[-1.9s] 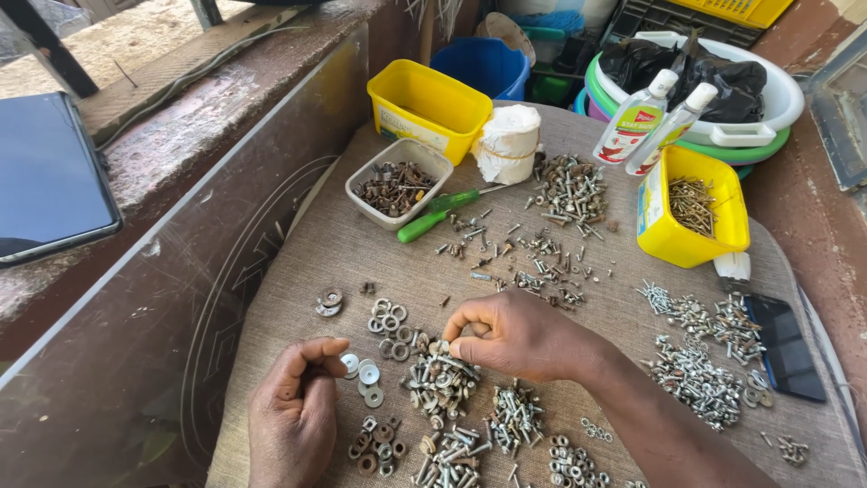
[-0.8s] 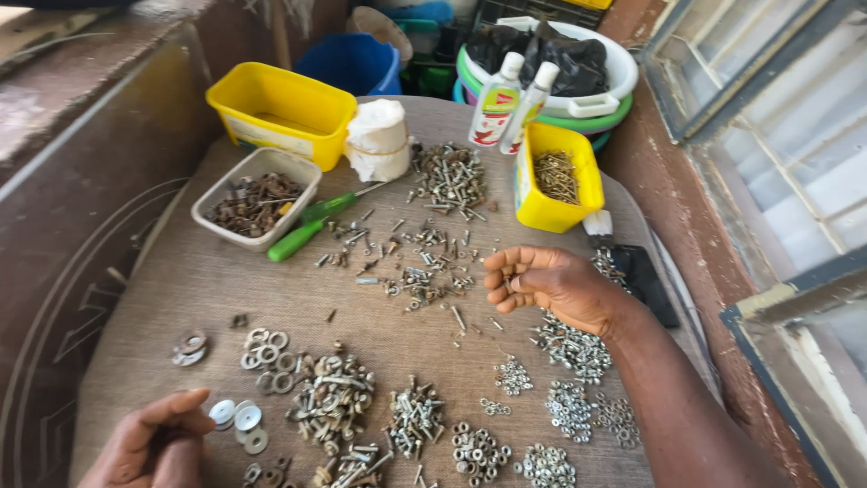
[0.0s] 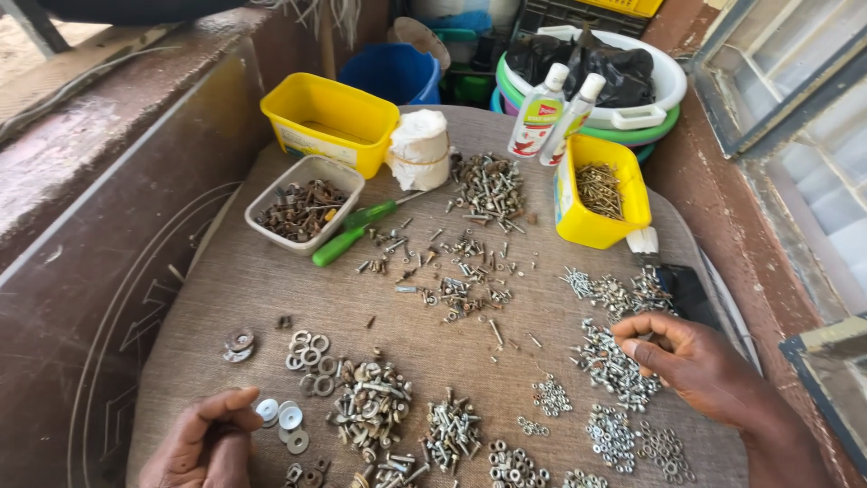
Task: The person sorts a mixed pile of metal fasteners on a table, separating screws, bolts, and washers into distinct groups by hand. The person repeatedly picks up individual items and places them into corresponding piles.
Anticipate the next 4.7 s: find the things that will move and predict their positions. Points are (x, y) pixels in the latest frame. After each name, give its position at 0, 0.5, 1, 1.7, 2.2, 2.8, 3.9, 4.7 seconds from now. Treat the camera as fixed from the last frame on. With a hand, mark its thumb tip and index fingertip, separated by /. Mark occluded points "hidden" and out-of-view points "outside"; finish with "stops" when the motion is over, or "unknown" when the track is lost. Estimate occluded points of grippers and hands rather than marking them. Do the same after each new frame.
left hand: (232, 431)/(254, 394) (233, 437)/(255, 397) (227, 437)/(250, 398) (228, 434)/(249, 397) (229, 438)/(252, 401) (220, 446)/(247, 406) (227, 451)/(252, 408) (234, 445)/(259, 403)
right hand: (628, 347)/(613, 341) (546, 303)/(534, 301) (459, 275)/(446, 264) (462, 274)/(459, 267) (434, 233)/(422, 229) (415, 239)/(403, 248) (368, 253)/(377, 253) (357, 284)/(351, 277)

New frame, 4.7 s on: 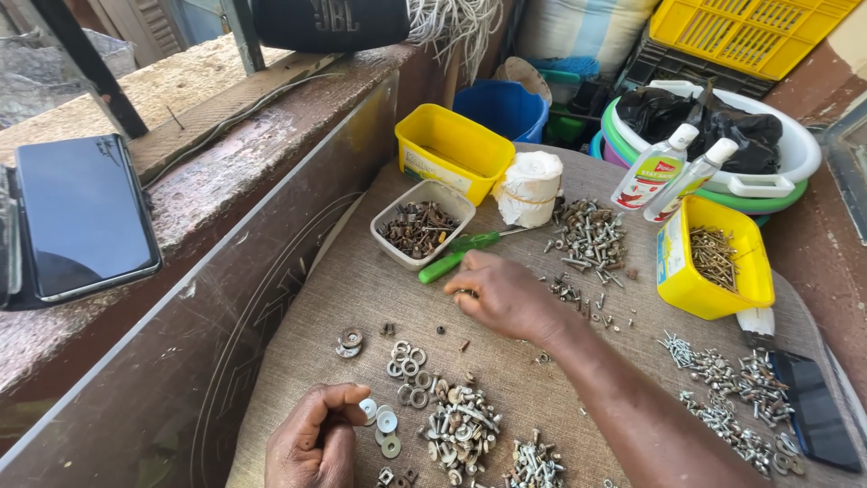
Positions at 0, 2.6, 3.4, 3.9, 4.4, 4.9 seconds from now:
right hand: (460, 299)/(452, 291) (717, 343)/(711, 344) (497, 291)/(497, 289) (589, 294)/(572, 283) (554, 310)/(544, 309) (553, 308)/(552, 318)

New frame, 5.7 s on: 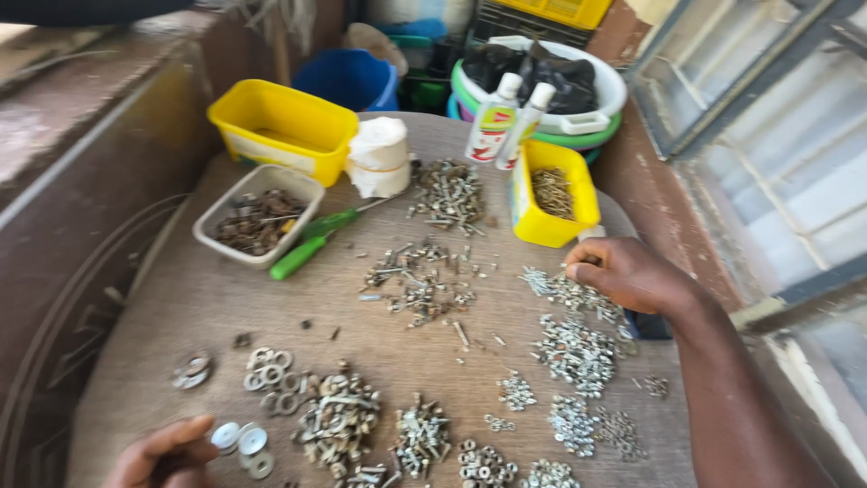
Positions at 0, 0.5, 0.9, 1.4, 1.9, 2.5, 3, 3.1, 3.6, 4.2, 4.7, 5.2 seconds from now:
short silver bolt: hidden hidden hidden (410, 280) (420, 393) hidden hidden hidden hidden hidden hidden hidden
left hand: (184, 461)/(201, 424) (197, 457)/(216, 417) (204, 454)/(226, 414) (196, 458)/(219, 418) (198, 457)/(226, 414) (195, 457)/(216, 419) (205, 433)/(225, 389) (221, 394)/(243, 360) (223, 201)/(205, 172) (231, 187)/(226, 174) (235, 188)/(231, 175) (231, 196)/(226, 176)
right hand: (566, 270)/(566, 275) (612, 286)/(609, 282) (491, 308)/(489, 305) (415, 275)/(419, 284) (427, 387)/(441, 388) (478, 290)/(467, 288) (459, 254)/(445, 254) (455, 254)/(438, 252) (483, 251)/(467, 255) (439, 240)/(428, 239) (415, 240)/(407, 242) (483, 268)/(475, 267)

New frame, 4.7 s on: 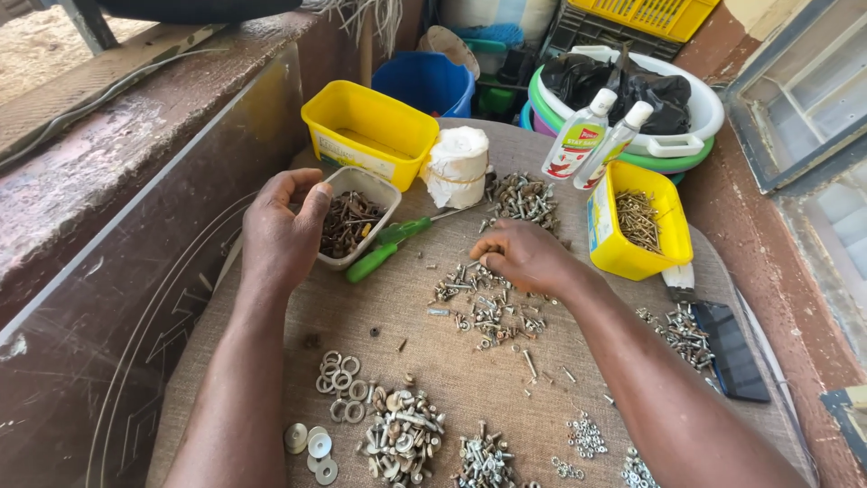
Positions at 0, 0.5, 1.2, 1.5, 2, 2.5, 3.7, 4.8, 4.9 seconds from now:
long silver bolt: (530, 363) (530, 363) (530, 363) (530, 363) (530, 363) (530, 363) (502, 427) hidden hidden
right hand: (487, 253)/(477, 254) (556, 290)/(547, 288) (583, 322)/(562, 313) (573, 333)/(562, 329) (589, 312)/(571, 309) (580, 334)/(571, 342) (526, 428)/(524, 431) (573, 310)/(555, 308) (564, 311)/(546, 306)

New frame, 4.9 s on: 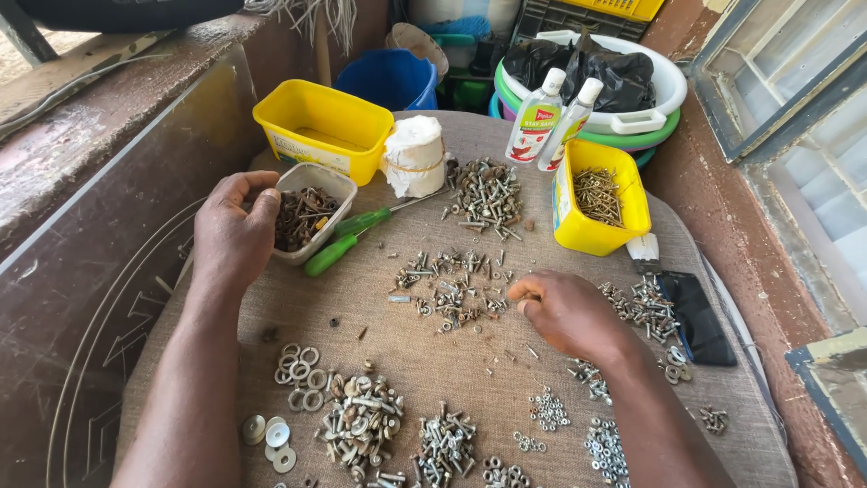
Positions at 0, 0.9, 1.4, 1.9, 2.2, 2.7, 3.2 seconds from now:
small silver screw: hidden hidden (505, 302) (489, 308) (489, 309) (488, 307) hidden
right hand: (530, 301)/(514, 297) (521, 293)/(508, 290) (515, 302)/(508, 301) (504, 305)/(492, 307) (500, 305)/(489, 306) (494, 302)/(487, 302) (622, 301)/(617, 303)

